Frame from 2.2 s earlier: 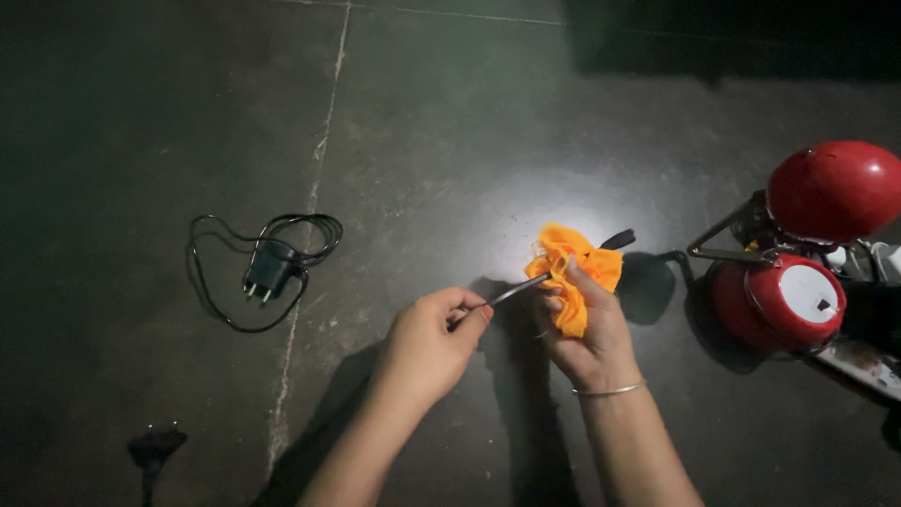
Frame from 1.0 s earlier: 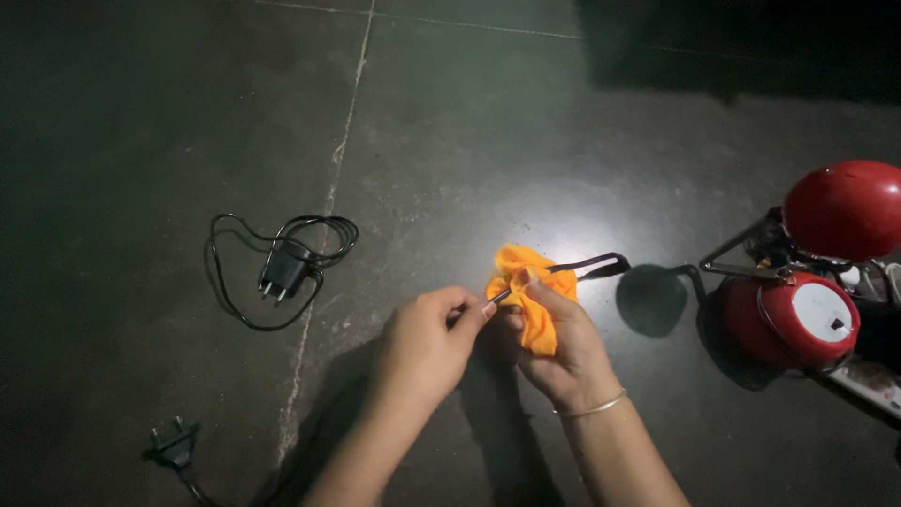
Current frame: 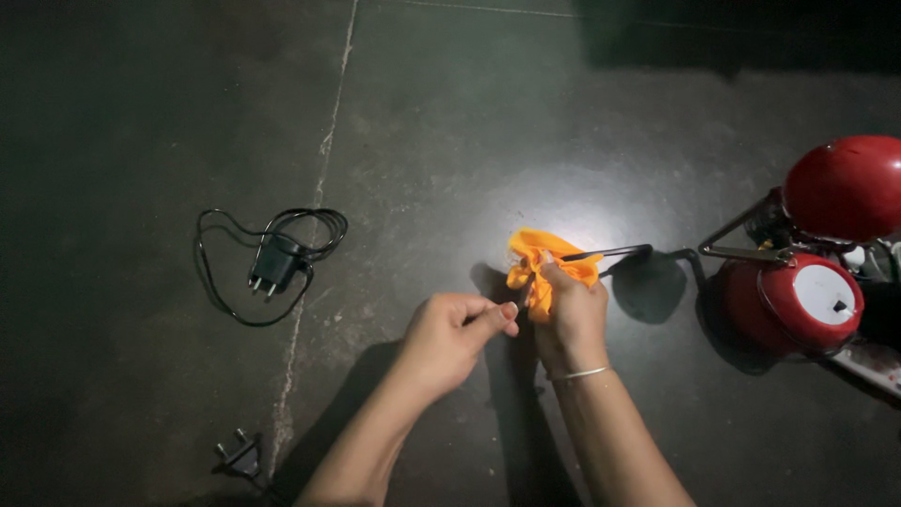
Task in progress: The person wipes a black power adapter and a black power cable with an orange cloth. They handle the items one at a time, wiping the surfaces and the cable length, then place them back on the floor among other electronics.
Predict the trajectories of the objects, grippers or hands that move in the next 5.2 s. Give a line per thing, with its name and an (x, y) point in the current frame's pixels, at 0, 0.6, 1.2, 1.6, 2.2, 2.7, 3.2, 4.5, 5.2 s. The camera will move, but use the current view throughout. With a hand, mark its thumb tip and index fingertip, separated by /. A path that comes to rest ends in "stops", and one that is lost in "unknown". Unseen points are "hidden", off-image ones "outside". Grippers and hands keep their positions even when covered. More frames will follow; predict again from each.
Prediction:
orange cloth: (546, 265) (552, 273) (528, 275) (509, 285) (539, 288) (520, 313) (541, 318) (547, 290) (573, 279)
black power cable: (584, 255) (496, 272) (557, 232) (555, 221) (556, 224) (537, 231) (529, 221) (601, 238) (524, 278)
left hand: (512, 313)/(506, 329) (464, 290)/(459, 293) (487, 293)/(477, 297) (475, 295)/(469, 297) (471, 291)/(470, 284) (473, 297)/(479, 295) (516, 322)/(517, 321) (498, 316)/(495, 315) (485, 317)/(493, 297)
right hand: (549, 263)/(544, 250) (555, 243)/(537, 241) (537, 249)/(523, 249) (516, 256)/(503, 253) (544, 250)/(521, 259) (522, 270)/(505, 281) (533, 280)/(518, 286) (560, 260)/(541, 258) (610, 255)/(572, 247)

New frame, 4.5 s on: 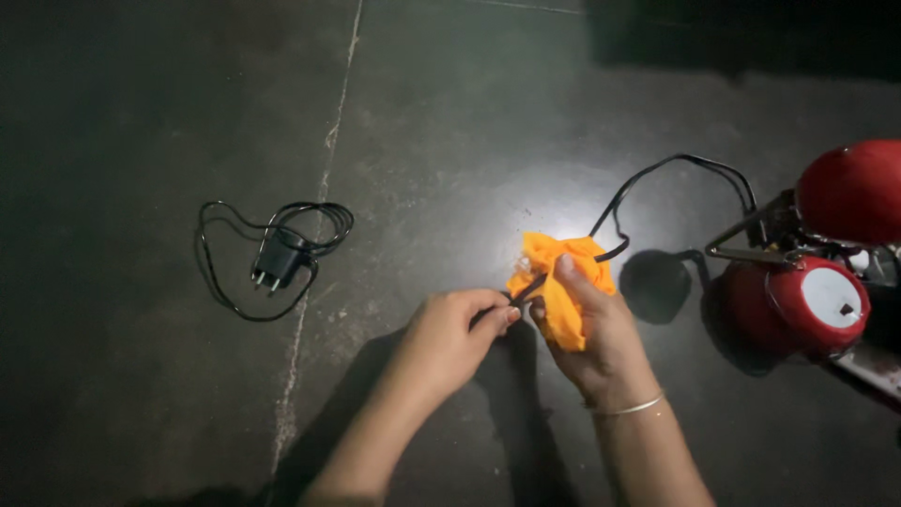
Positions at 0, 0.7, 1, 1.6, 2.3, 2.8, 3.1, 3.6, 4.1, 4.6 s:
orange cloth: (560, 284) (587, 273) (512, 302) (511, 301) (533, 300) (560, 272) (487, 275) (507, 291) (548, 262) (535, 259)
black power cable: (617, 232) (538, 273) (582, 185) (563, 181) (566, 186) (528, 191) (555, 185) (567, 183) (524, 275) (468, 277)
left hand: (512, 310)/(508, 310) (499, 312)/(507, 292) (484, 293)/(487, 273) (466, 269)/(468, 261) (471, 271)/(471, 266) (426, 254)/(419, 246) (469, 265)/(476, 270) (468, 267)/(461, 277) (470, 303)/(464, 306) (421, 297)/(414, 300)
right hand: (575, 255)/(554, 253) (626, 250)/(586, 242) (494, 312)/(490, 284) (502, 308)/(494, 288) (531, 302)/(520, 286) (552, 273)/(562, 250) (466, 302)/(474, 253) (525, 256)/(504, 277) (561, 238)/(541, 236) (554, 240)/(524, 247)

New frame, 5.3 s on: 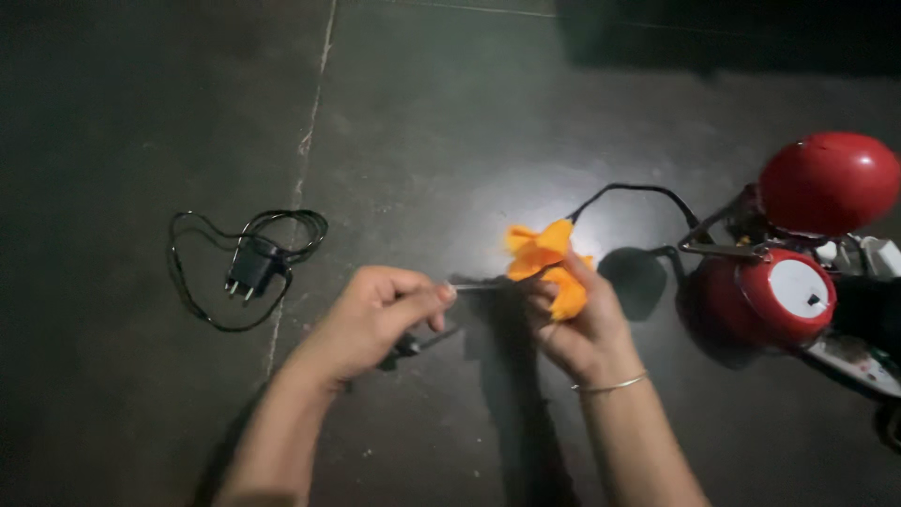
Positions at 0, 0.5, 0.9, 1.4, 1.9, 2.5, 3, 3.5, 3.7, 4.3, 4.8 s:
orange cloth: (548, 261) (606, 268) (496, 295) (533, 276) (491, 287) (468, 278) (536, 272) (538, 303) (549, 298) (553, 296) (575, 299)
black power cable: (481, 287) (442, 220) (368, 229) (350, 253) (351, 276) (333, 281) (341, 283) (360, 282) (367, 283) stops
left hand: (444, 291)/(439, 319) (253, 237)/(279, 233) (482, 294)/(454, 247) (472, 293)/(466, 300) (472, 312)/(471, 317) (451, 333)/(448, 336) (449, 335)/(449, 338) (495, 341)/(493, 343) (484, 330)/(482, 326) (474, 315)/(475, 310) (475, 318)/(467, 323)
right hand: (570, 248)/(543, 250) (623, 256)/(588, 255) (497, 268)/(481, 268) (548, 254)/(532, 246) (490, 294)/(508, 283) (489, 329)/(464, 287) (547, 288)/(540, 254) (544, 276)/(536, 266) (564, 267)/(541, 272) (560, 258)/(542, 255) (581, 259)/(559, 260)

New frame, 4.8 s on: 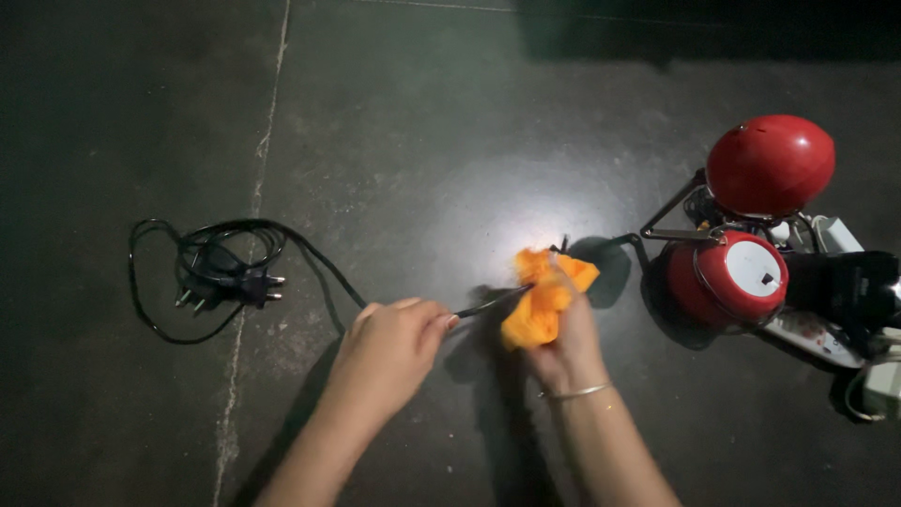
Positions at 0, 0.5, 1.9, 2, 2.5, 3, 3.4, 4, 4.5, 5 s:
orange cloth: (542, 294) (568, 292) (583, 340) stops
black power cable: (345, 284) (473, 324) (330, 317) (510, 295) (454, 288) (508, 271) (483, 304) (555, 256) (511, 296) (508, 321)
left hand: (449, 317)/(442, 323) (447, 319)/(437, 325) (471, 321)/(464, 301) (484, 331)/(473, 321) (458, 294)/(433, 288) (461, 315)/(459, 301) (465, 307)/(459, 277) (490, 334)/(487, 290) (520, 331)/(505, 323) (496, 316)/(503, 287)
right hand: (554, 255)/(533, 256) (592, 252)/(567, 260) (593, 209)/(589, 197) (577, 217)/(571, 209) (507, 303)/(466, 322) (584, 221)/(574, 222) (500, 305)/(472, 327) (553, 259)/(537, 253) (543, 291)/(517, 293) (510, 351)/(497, 349)

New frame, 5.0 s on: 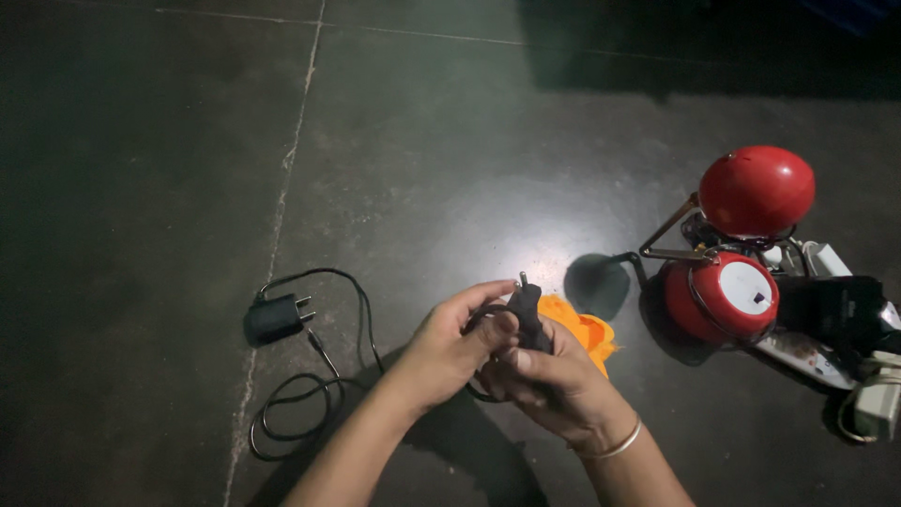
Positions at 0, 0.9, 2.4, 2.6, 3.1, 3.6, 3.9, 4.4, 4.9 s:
black power cable: (518, 324) (483, 342) (499, 316) (501, 316) (506, 316) (504, 313) (512, 310) (676, 297) (773, 267)
left hand: (507, 319)/(512, 294) (490, 293)/(465, 304) (473, 319)/(475, 287) (467, 313)/(466, 299) (482, 319)/(480, 302) (489, 332)/(496, 290) (496, 328)/(496, 279) (558, 310)/(561, 275) (497, 309)/(496, 289)
right hand: (521, 350)/(507, 349) (489, 324)/(470, 321) (513, 308)/(500, 306) (509, 316)/(501, 308) (518, 316)/(505, 304) (548, 289)/(501, 303) (542, 313)/(516, 291) (699, 310)/(687, 275) (778, 254)/(789, 243)

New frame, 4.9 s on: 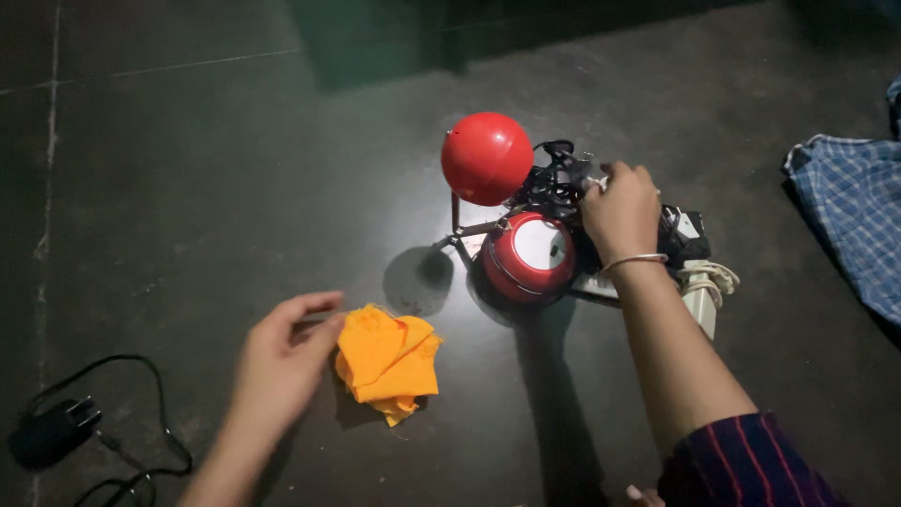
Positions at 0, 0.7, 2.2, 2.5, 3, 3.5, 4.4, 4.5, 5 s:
orange cloth: (387, 362) (387, 362) (167, 315) (238, 317) (241, 314) (349, 254) (380, 249) (299, 264) (339, 237)
black power cable: (591, 194) (565, 170) hidden hidden hidden hidden hidden hidden hidden
black power adapter with thin cord: (52, 435) (76, 403) (197, 327) (228, 355) (189, 333) (45, 348) outside (39, 347) (101, 334)
left hand: (341, 319)/(339, 298) (135, 394)/(113, 367) (274, 319)/(248, 293) (295, 345)/(295, 327) (268, 327)/(262, 317) (114, 330)/(121, 335) (34, 350)/(38, 375) (136, 320)/(134, 342) (166, 324)/(153, 324)
right hand: (597, 180)/(605, 167) (408, 296)/(402, 261) (262, 287)/(248, 261) (294, 260)/(288, 292) (280, 286)/(266, 281) (371, 220)/(365, 223) (417, 225)/(431, 209) (357, 261)/(379, 222) (372, 203)/(355, 203)

